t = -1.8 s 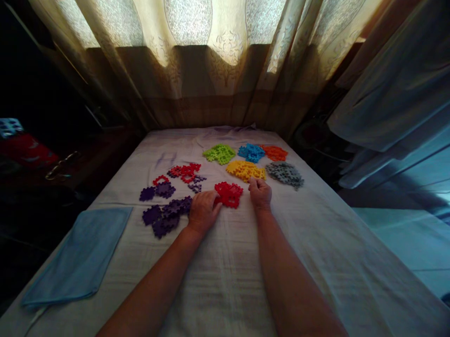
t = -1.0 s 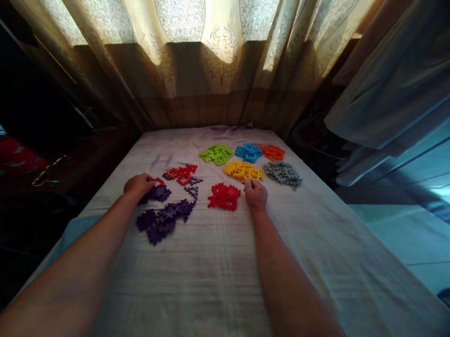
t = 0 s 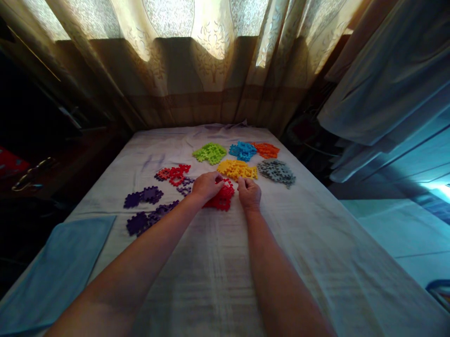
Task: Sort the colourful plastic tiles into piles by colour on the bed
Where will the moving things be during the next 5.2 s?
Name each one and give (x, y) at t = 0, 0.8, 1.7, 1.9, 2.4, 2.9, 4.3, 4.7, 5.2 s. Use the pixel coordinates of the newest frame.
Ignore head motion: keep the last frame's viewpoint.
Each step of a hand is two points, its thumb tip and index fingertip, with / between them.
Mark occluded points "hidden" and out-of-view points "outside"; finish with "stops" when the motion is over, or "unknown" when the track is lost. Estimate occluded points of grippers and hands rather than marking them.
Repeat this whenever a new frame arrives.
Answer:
red open square tile: (226, 183) (212, 188) hidden hidden hidden hidden hidden hidden hidden
red openwork tile: (177, 180) (178, 178) (206, 182) (211, 185) (209, 186) hidden hidden hidden hidden
red open square tile: hidden hidden hidden (176, 173) (178, 172) (190, 175) (202, 193) stops
red plastic tile: hidden hidden hidden hidden hidden hidden (176, 171) (198, 175) (205, 185)
left hand: (222, 183)/(222, 181) (179, 182)/(176, 185) (201, 188)/(201, 187) (209, 191)/(208, 190) (179, 178)/(178, 176) (190, 182)/(189, 182) (181, 174)/(178, 176) (198, 180)/(196, 181) (203, 179)/(201, 179)

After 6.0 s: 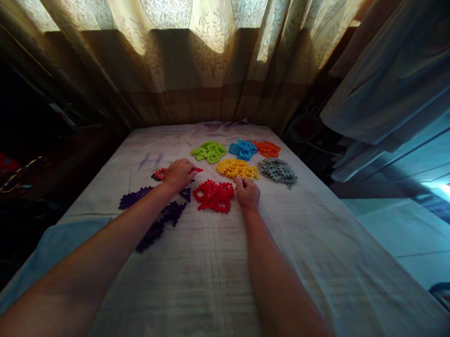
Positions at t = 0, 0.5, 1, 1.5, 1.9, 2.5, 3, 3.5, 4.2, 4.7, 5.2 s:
red plastic tile: (196, 170) (216, 187) hidden hidden hidden hidden hidden hidden hidden hidden hidden
red perforated square tile: (161, 173) (161, 173) (164, 172) (164, 173) (171, 170) (206, 190) hidden hidden hidden hidden hidden
pile of red tiles: (214, 196) (214, 196) (214, 196) (214, 196) (214, 196) (214, 196) (205, 195) (194, 190) (182, 172) (191, 175) (191, 175)
purple triangle tile: (184, 194) (184, 194) (184, 194) (184, 194) (184, 194) hidden hidden (181, 205) (173, 205) (161, 209) (161, 209)
left hand: (195, 172)/(194, 172) (220, 188)/(215, 186) (166, 175)/(163, 173) (167, 178)/(163, 173) (176, 176)/(172, 167) (208, 198)/(206, 184) (191, 189)/(194, 185) (180, 206)/(183, 198) (179, 209)/(180, 199) (174, 201)/(175, 196) (135, 200)/(132, 191)
right hand: (238, 176)/(234, 187) (237, 177)/(235, 187) (237, 178)/(234, 188) (237, 178)/(234, 186) (237, 178)/(235, 189) (237, 178)/(234, 187) (205, 198)/(212, 179) (195, 199)/(200, 181) (181, 177)/(188, 165) (195, 190)/(191, 186) (175, 219)/(177, 206)

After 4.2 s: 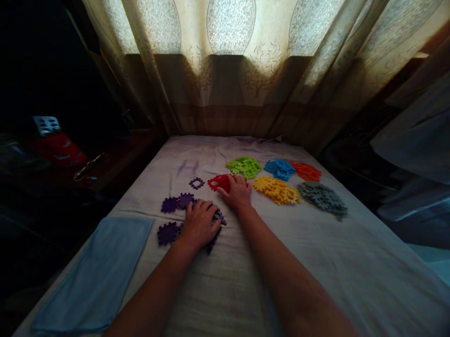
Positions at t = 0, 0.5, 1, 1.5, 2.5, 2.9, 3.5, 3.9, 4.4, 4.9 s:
pile of red tiles: (221, 183) (229, 187) stops
purple triangle tile: hidden hidden (209, 235) (214, 233) (257, 232) (264, 238) (271, 257) (271, 257) (271, 257) hidden
purple square tile: hidden hidden hidden hidden hidden hidden (207, 237) (225, 230) (263, 222) (265, 225)
purple open square tile: (197, 183) (197, 183) (197, 183) (198, 187) (188, 214) stops
purple solid square tile: (169, 204) (169, 204) (172, 204) (169, 210) (163, 228) stops
left hand: (218, 220)/(218, 210) (215, 212)/(214, 206) (176, 203)/(171, 194) (201, 196)/(200, 189) (194, 246)/(188, 219) (196, 248)/(188, 221) (196, 248)/(192, 222) (194, 247)/(191, 222) (190, 243)/(188, 221) (190, 243)/(188, 221)
right hand: (219, 187)/(226, 176) (235, 204)/(230, 198) (215, 231)/(216, 217) (220, 230)/(217, 220) (259, 231)/(263, 228) (262, 232)/(266, 219) (206, 243)/(206, 226) (226, 233)/(225, 223) (262, 227)/(262, 217) (226, 241)/(221, 226)

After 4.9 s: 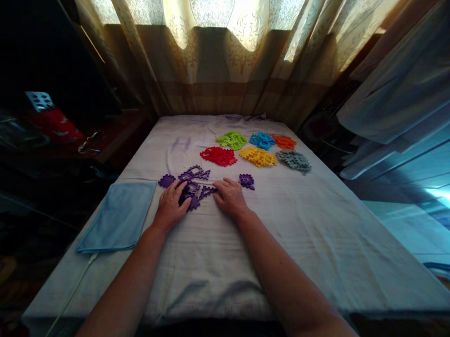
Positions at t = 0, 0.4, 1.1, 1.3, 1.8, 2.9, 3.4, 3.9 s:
purple triangle tile: (207, 192) (207, 193) (254, 180) (253, 180) (249, 181) hidden hidden hidden
purple solid square tile: (193, 202) (193, 202) (198, 202) (200, 204) (201, 202) hidden (242, 178) (242, 178)
purple solid square tile: hidden hidden hidden hidden hidden (195, 188) (195, 191) (260, 178)
left hand: (188, 197)/(185, 183) (189, 198)/(185, 183) (189, 198)/(185, 182) (190, 198)/(186, 182) (189, 197)/(186, 182) (186, 193)/(178, 176) (192, 199)/(187, 180) (187, 196)/(187, 189)
right hand: (216, 194)/(212, 184) (215, 194)/(211, 190) (252, 180)/(251, 177) (233, 181)/(231, 179) (205, 214)/(205, 198) (221, 188)/(220, 180) (202, 196)/(202, 195) (269, 174)/(264, 172)

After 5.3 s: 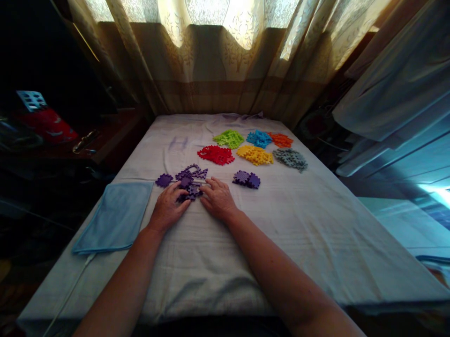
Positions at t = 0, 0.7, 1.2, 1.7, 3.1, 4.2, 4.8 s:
purple openwork tile: (197, 188) (241, 166) (249, 172) (248, 173) hidden hidden hidden
purple openwork tile: hidden (191, 195) (191, 195) (193, 196) (196, 191) (256, 176) hidden
purple solid square tile: hidden hidden hidden (184, 199) (184, 199) (184, 197) (194, 195)
left hand: (189, 200)/(187, 194) (188, 200)/(187, 195) (187, 200)/(187, 196) (190, 201)/(190, 198) (177, 193)/(178, 189) (188, 204)/(182, 188) (199, 205)/(195, 186)
right hand: (201, 198)/(198, 190) (241, 172)/(239, 169) (249, 175)/(248, 171) (201, 202)/(197, 192) (202, 189)/(200, 189) (259, 172)/(256, 172) (203, 197)/(201, 192)

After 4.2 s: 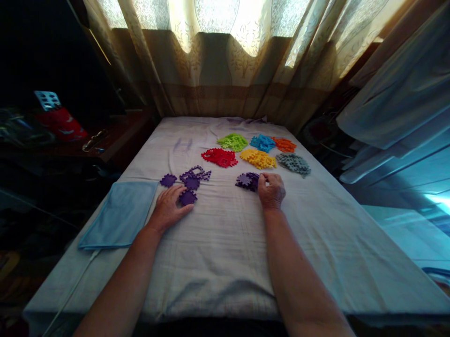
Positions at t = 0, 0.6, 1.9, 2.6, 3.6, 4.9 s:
purple solid square tile: (188, 198) (198, 196) (260, 176) stops
purple solid square tile: (191, 183) (191, 183) (202, 189) (210, 193) (265, 184) (267, 187)
purple open square tile: (186, 177) (186, 177) (186, 177) (186, 177) (186, 177) (231, 181)
left hand: (191, 205)/(186, 189) (203, 206)/(199, 187) (199, 206)/(199, 193) (204, 214)/(209, 200) (187, 192)/(187, 182) (194, 189)/(190, 179)
right hand: (262, 175)/(260, 176) (206, 198)/(204, 193) (264, 176)/(260, 174) (217, 194)/(215, 186) (270, 181)/(267, 176) (236, 184)/(233, 182)

